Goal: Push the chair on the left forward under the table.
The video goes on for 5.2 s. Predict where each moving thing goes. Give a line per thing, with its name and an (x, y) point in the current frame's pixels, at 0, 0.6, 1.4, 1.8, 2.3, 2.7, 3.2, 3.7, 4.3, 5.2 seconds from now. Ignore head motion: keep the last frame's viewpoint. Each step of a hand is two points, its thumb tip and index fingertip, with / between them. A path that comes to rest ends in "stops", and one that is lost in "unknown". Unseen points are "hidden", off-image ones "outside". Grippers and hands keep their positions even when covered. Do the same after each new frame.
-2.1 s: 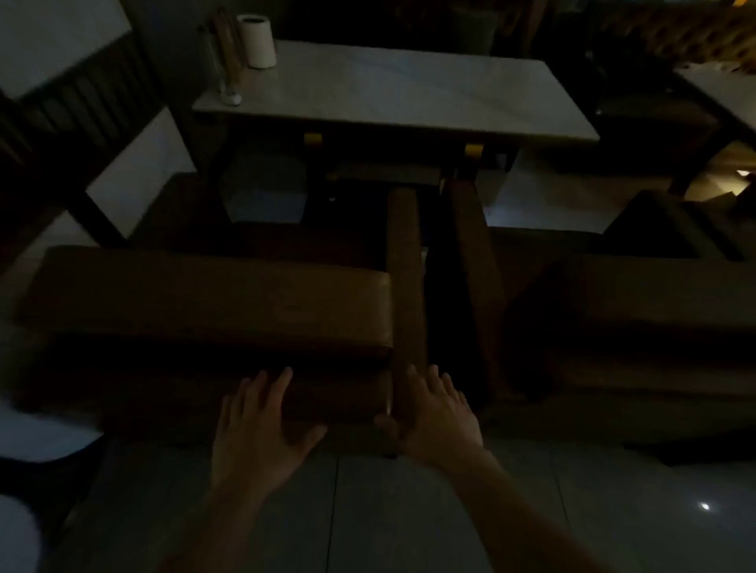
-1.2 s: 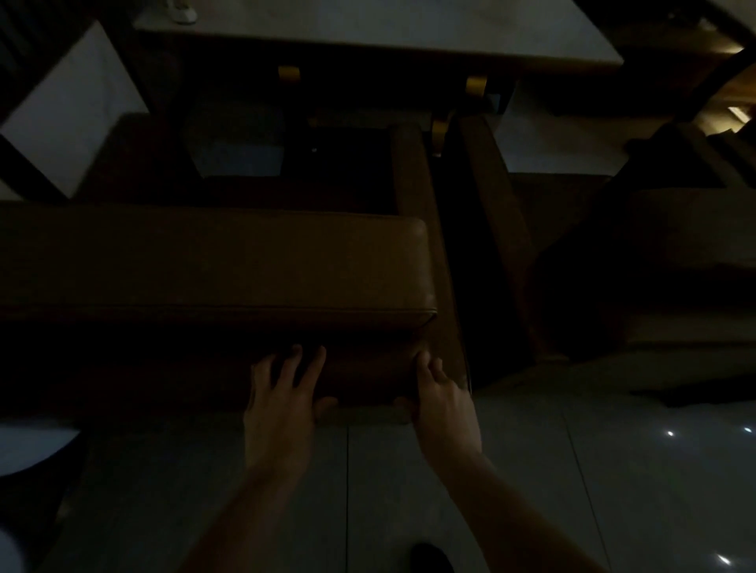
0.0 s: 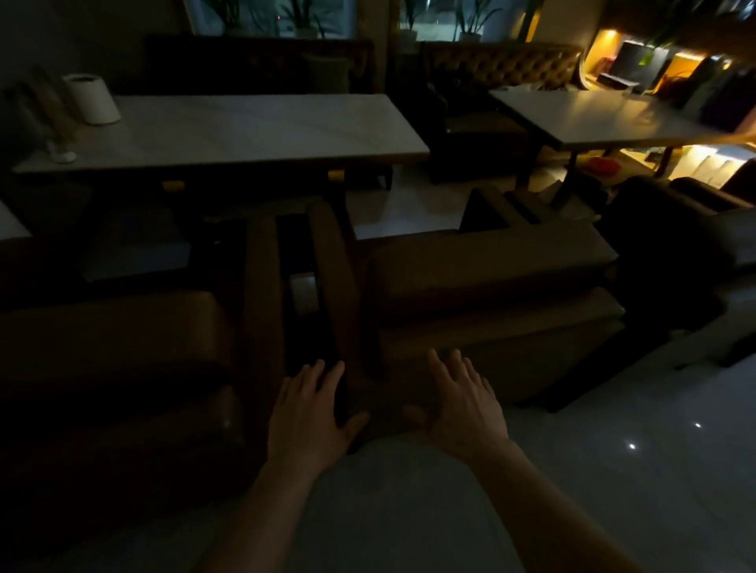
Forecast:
brown leather armchair: (484, 269) (484, 269) (478, 264) (482, 272) (480, 272) (483, 277) (490, 279) (459, 287) stops
left hand: (371, 408)/(338, 355) (471, 357)/(441, 313) (452, 354)/(431, 317) (452, 364)/(433, 327) (453, 365)/(432, 329) (458, 368)/(437, 333) (460, 370)/(439, 331) (564, 340)/(529, 298) outside outside
right hand: (403, 402)/(435, 342) (501, 360)/(511, 306) (498, 347)/(497, 301) (500, 354)/(501, 310) (501, 356)/(502, 311) (506, 362)/(507, 315) (508, 359)/(507, 314) (589, 353)/(592, 303) outside outside

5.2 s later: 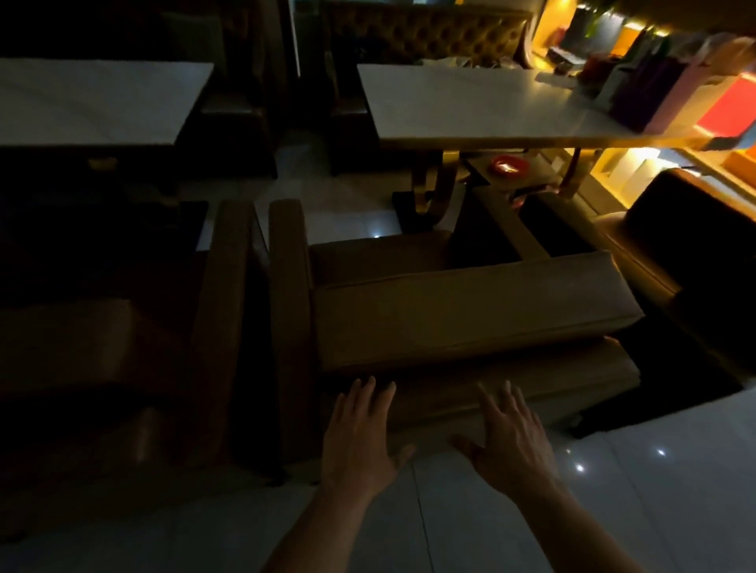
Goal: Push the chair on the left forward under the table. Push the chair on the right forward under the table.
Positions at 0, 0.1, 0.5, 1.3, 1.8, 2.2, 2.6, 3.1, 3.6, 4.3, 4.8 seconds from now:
brown leather armchair: (472, 310) (472, 310) (471, 312) (467, 290) (474, 294) (627, 280) stops
brown leather armchair: (703, 242) (703, 242) (703, 242) (703, 242) (703, 242) (703, 242) (703, 242) (703, 242) (703, 242) (703, 242) outside
left hand: (418, 438)/(391, 374) (421, 433)/(394, 373) (406, 443)/(391, 391) (393, 398)/(378, 354) (391, 403)/(380, 359) (444, 403)/(408, 349) (590, 424)/(539, 351) outside outside outside outside
right hand: (448, 430)/(482, 372) (448, 424)/(477, 364) (440, 413)/(453, 362) (442, 393)/(451, 346) (444, 401)/(459, 350) (460, 414)/(470, 354) (621, 432)/(630, 353) outside outside outside outside

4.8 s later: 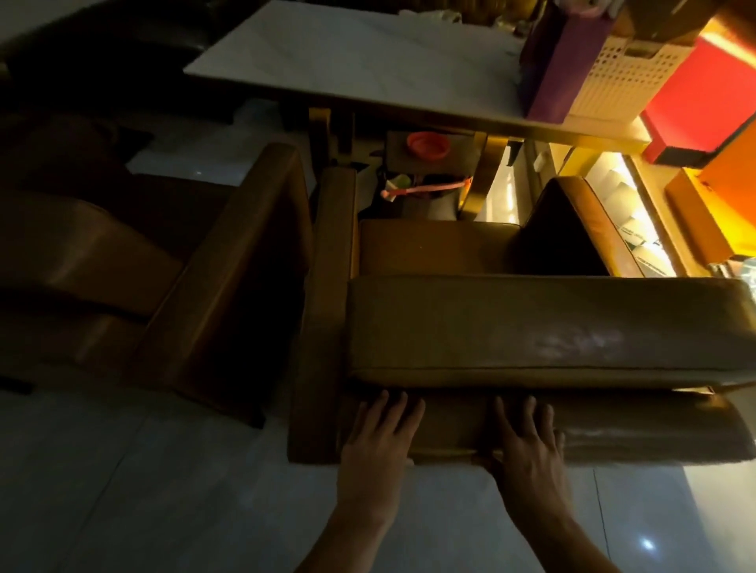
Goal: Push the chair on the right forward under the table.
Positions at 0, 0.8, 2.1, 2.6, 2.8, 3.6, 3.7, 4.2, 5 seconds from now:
brown leather armchair: (549, 328) (506, 297) (486, 282) (482, 316) (486, 319) (486, 297) (485, 294) (481, 295) (497, 302)
left hand: (417, 497)/(422, 420) (352, 378)/(367, 327) (365, 400)/(358, 338) (344, 446)/(330, 369) (356, 441)/(344, 366) (361, 409)/(349, 341) (368, 415)/(359, 346) (383, 409)/(386, 356) (367, 432)/(358, 357)
right hand: (473, 448)/(501, 392) (406, 385)/(438, 341) (475, 415)/(530, 357) (451, 460)/(516, 397) (452, 461)/(513, 395) (457, 430)/(513, 371) (446, 429)/(489, 367) (432, 421)/(452, 364) (392, 434)/(424, 374)

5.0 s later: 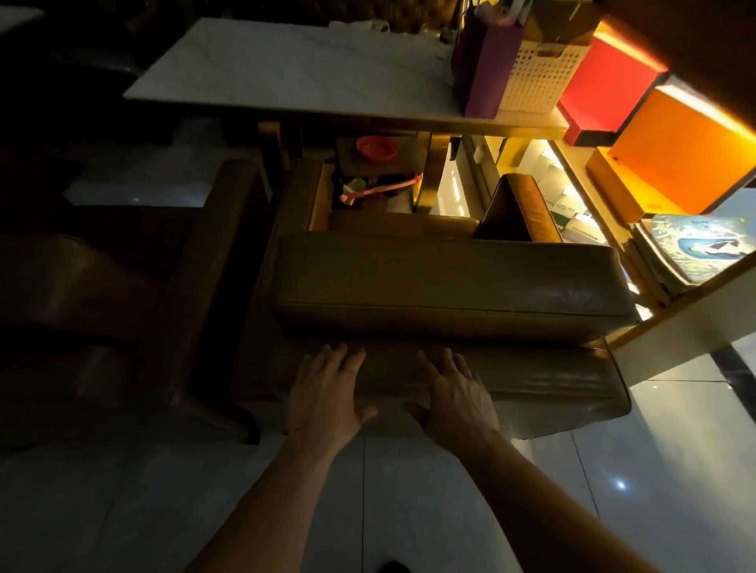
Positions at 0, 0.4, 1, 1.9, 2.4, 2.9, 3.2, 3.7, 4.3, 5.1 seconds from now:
brown leather armchair: (77, 289) (77, 289) (77, 289) outside outside outside outside outside outside outside
left hand: (380, 402)/(361, 340) (223, 450)/(196, 368) outside outside outside outside outside outside outside outside
right hand: (402, 401)/(421, 345) (263, 451)/(289, 371) outside/(13, 368) outside/(37, 351) outside/(30, 356) outside/(15, 359) outside outside outside outside

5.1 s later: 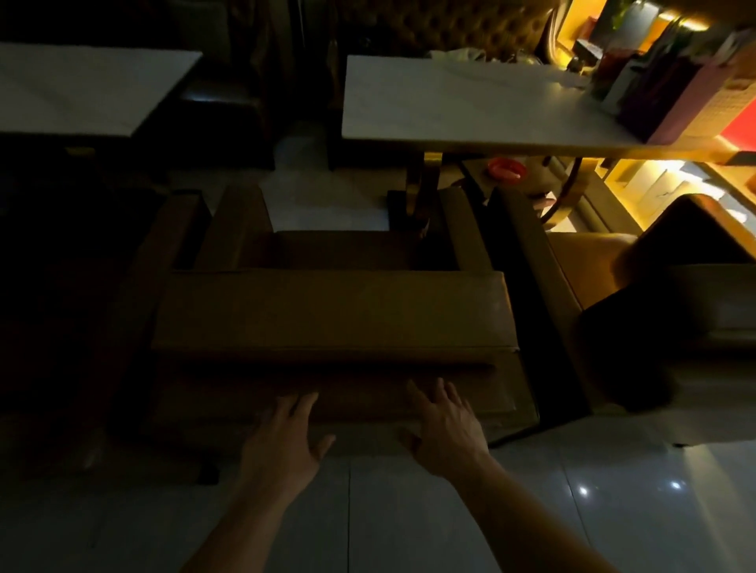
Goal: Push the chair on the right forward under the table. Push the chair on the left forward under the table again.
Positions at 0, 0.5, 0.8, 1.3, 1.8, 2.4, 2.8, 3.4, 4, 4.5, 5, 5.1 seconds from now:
brown leather armchair: (53, 313) (53, 313) (53, 313) (53, 313) (53, 313) outside outside outside outside outside outside outside
left hand: (336, 428)/(314, 384) (235, 440)/(208, 382) outside outside outside outside outside outside outside outside outside outside
right hand: (395, 430)/(411, 375) (287, 456)/(312, 379) (11, 535)/(71, 434) outside outside outside outside outside outside outside outside outside

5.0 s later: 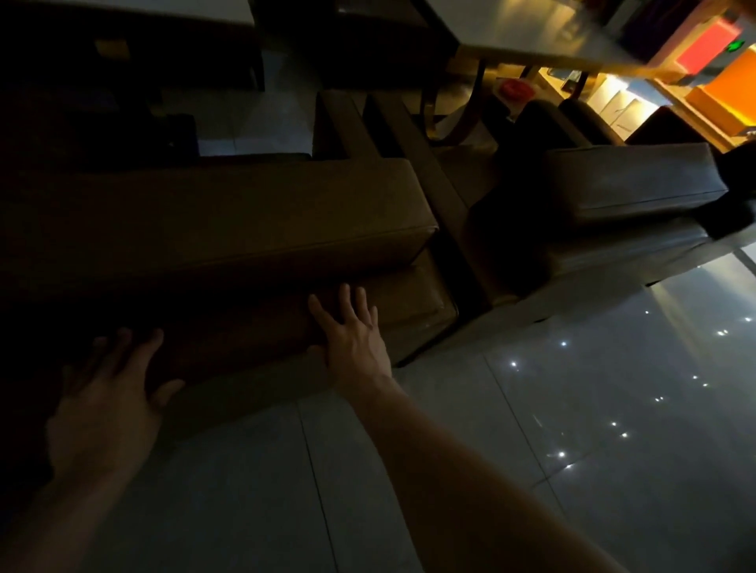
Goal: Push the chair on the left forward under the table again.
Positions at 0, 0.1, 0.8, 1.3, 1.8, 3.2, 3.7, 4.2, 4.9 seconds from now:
brown leather armchair: (195, 233) (198, 232) (247, 235) stops
left hand: (174, 383)/(155, 335) (173, 382)/(154, 334) (165, 425)/(122, 377) outside unknown
right hand: (312, 341)/(312, 289) (312, 342)/(314, 290) (263, 396)/(267, 320) outside unknown

